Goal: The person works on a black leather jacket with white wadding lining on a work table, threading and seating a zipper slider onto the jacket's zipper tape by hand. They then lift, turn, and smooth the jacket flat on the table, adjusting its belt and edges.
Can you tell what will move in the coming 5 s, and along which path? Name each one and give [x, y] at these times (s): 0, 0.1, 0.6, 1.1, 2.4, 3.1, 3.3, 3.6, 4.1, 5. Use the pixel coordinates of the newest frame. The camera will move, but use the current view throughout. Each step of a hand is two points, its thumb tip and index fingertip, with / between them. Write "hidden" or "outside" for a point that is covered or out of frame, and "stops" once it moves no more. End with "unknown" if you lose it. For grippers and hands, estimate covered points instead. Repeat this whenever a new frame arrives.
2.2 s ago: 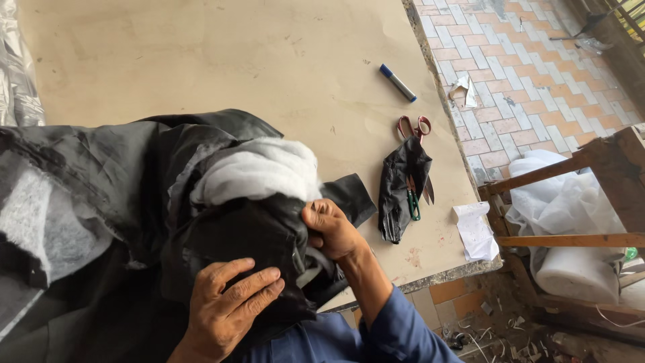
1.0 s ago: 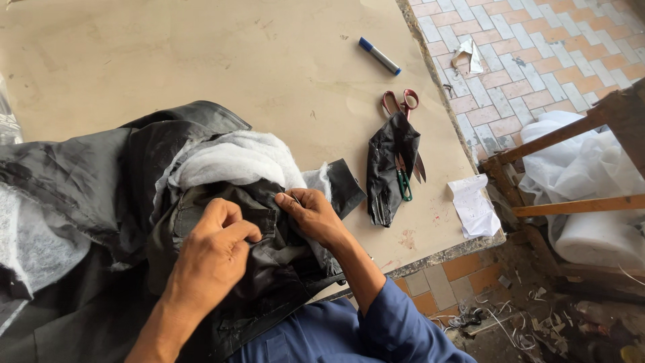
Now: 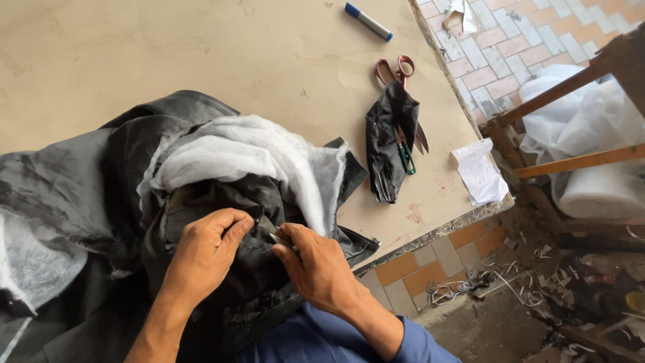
black leather jacket with white wadding: [161, 230] [158, 233] [149, 235] [147, 238] [146, 242] [143, 243] [143, 243] [142, 243] [139, 241] [116, 259]
small metal thread snips: [280, 240] [275, 237] [270, 237] [258, 236] [257, 237] [255, 234] [253, 233] [252, 236] [258, 231] [277, 219]
left hand: [250, 220]/[247, 218] [253, 222]/[252, 225] [248, 230]/[250, 225] [246, 221]/[245, 224] [243, 223]/[242, 222] [244, 225]/[242, 225] [241, 224]/[241, 223] [238, 223]/[241, 223] [237, 228]/[239, 225] [145, 247]/[126, 234]
right hand: [276, 247]/[280, 227] [271, 250]/[278, 232] [261, 246]/[272, 230] [255, 248]/[264, 240] [254, 247]/[264, 243] [253, 245]/[264, 243] [252, 244]/[262, 242] [250, 245]/[260, 241] [255, 239]/[267, 233] [261, 223]/[263, 232]

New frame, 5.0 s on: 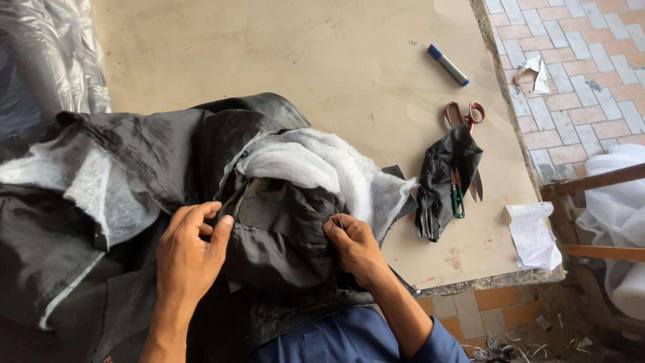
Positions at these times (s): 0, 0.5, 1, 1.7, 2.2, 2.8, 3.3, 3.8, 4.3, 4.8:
black leather jacket with white wadding: [202, 222] [197, 222] [157, 210] [186, 210] [193, 220] [193, 218] [192, 218] [201, 221] [202, 219] [197, 214]
small metal thread snips: [341, 223] [268, 231] [274, 206] [262, 295] [356, 224] [275, 301] [313, 222] [335, 243] [302, 246] [334, 235]
left hand: [228, 218]/[214, 203] [249, 230]/[247, 228] [194, 236]/[198, 241] [230, 214]/[229, 217] [237, 221]/[233, 224] [249, 226]/[231, 205] [247, 246]/[245, 237] [253, 258]/[252, 217] [253, 258]/[252, 215] [266, 173]/[293, 143]
right hand: [326, 223]/[325, 232] [240, 260]/[264, 229] [266, 221]/[257, 217] [262, 294]/[254, 280] [331, 223]/[332, 222] [273, 310]/[256, 303] [309, 226]/[301, 198] [317, 235]/[315, 230] [302, 254]/[304, 245] [303, 243]/[302, 235]

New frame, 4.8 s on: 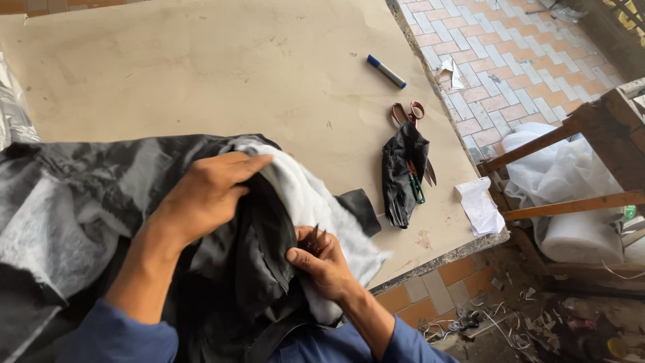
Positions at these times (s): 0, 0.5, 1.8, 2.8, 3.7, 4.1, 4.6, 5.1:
black leather jacket with white wadding: [176, 242] [186, 240] [230, 238] [233, 238] stops
small metal thread snips: [317, 238] [332, 249] [337, 248] [337, 257] [334, 266] [330, 263] [329, 262] [340, 254]
left hand: [243, 189]/[267, 155] [253, 192]/[274, 159] [314, 269]/[306, 265] [313, 269]/[305, 270] [316, 270]/[311, 269] [316, 269]/[312, 270] [318, 270]/[314, 268] [319, 266]/[314, 265]
right hand: [290, 251]/[286, 244] [306, 261]/[298, 244] [309, 265]/[307, 253] [319, 268]/[319, 270] [337, 272]/[333, 256] [335, 272]/[337, 255] [336, 268]/[335, 251] [325, 269]/[329, 265]

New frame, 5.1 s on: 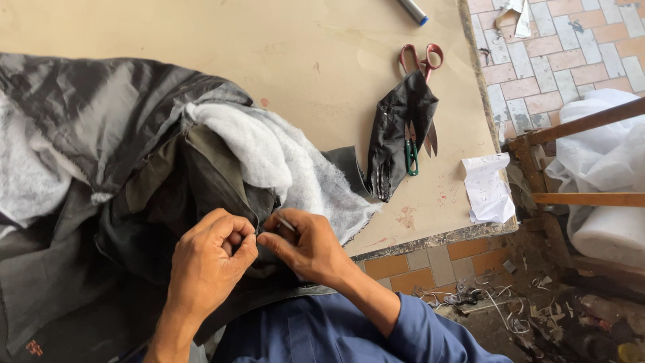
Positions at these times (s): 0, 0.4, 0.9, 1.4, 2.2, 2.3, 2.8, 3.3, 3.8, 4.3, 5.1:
small metal thread snips: [286, 225] [284, 226] [283, 231] [269, 243] [289, 230] [288, 230] [304, 219] [275, 237] [273, 234] stops
left hand: [255, 236]/[249, 234] [258, 236]/[249, 237] [253, 236]/[250, 236] [257, 239]/[253, 243] [260, 246]/[251, 240] [261, 249]/[249, 240] [244, 234]/[238, 233] [256, 229]/[251, 229] [261, 230]/[256, 231] [264, 230]/[258, 231] [257, 226]/[254, 229]
right hand: [264, 240]/[272, 234] [266, 237]/[267, 240] [293, 228]/[278, 248] [277, 235]/[276, 266] [264, 244]/[266, 246] [262, 242]/[265, 246] [280, 224]/[282, 229] [278, 242]/[282, 229] [276, 243]/[280, 231] [276, 241]/[280, 229] [276, 237]/[282, 228]

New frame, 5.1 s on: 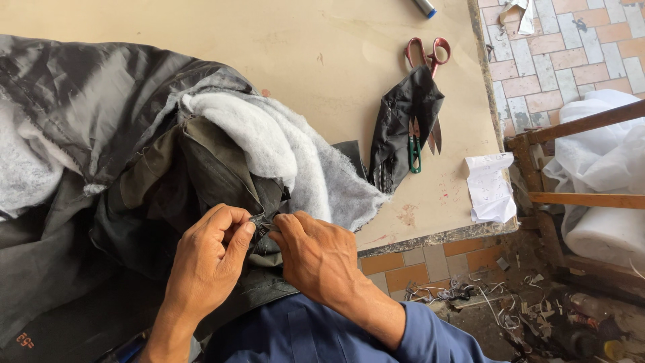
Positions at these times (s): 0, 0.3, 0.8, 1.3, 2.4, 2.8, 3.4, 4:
small metal thread snips: [268, 227] [269, 227] [271, 225] [284, 221] [270, 231] stops

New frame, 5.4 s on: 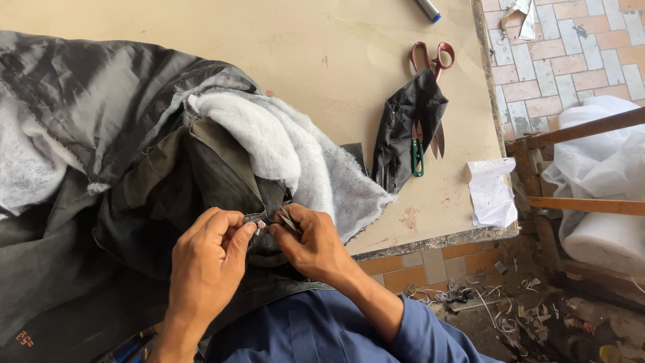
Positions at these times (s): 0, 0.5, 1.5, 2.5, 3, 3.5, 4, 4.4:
black leather jacket with white wadding: [153, 183] [153, 183] [151, 182] [146, 186] [137, 189] [141, 188] [137, 192] [134, 192]
small metal thread snips: [287, 221] [281, 224] [269, 225] [258, 231] [252, 230] [257, 225] [279, 199] [250, 222]
left hand: [253, 223]/[244, 224] [263, 217]/[255, 213] [259, 220]/[254, 216] [245, 225]/[244, 226] [242, 224]/[244, 224] [243, 229]/[244, 233] [250, 218]/[236, 210] [240, 218]/[222, 204]
right hand: [272, 228]/[280, 232] [280, 232]/[288, 219] [273, 233]/[279, 226] [262, 234]/[274, 232] [254, 233]/[268, 233] [265, 237]/[267, 229] [259, 210]/[267, 215] [253, 225]/[259, 211]

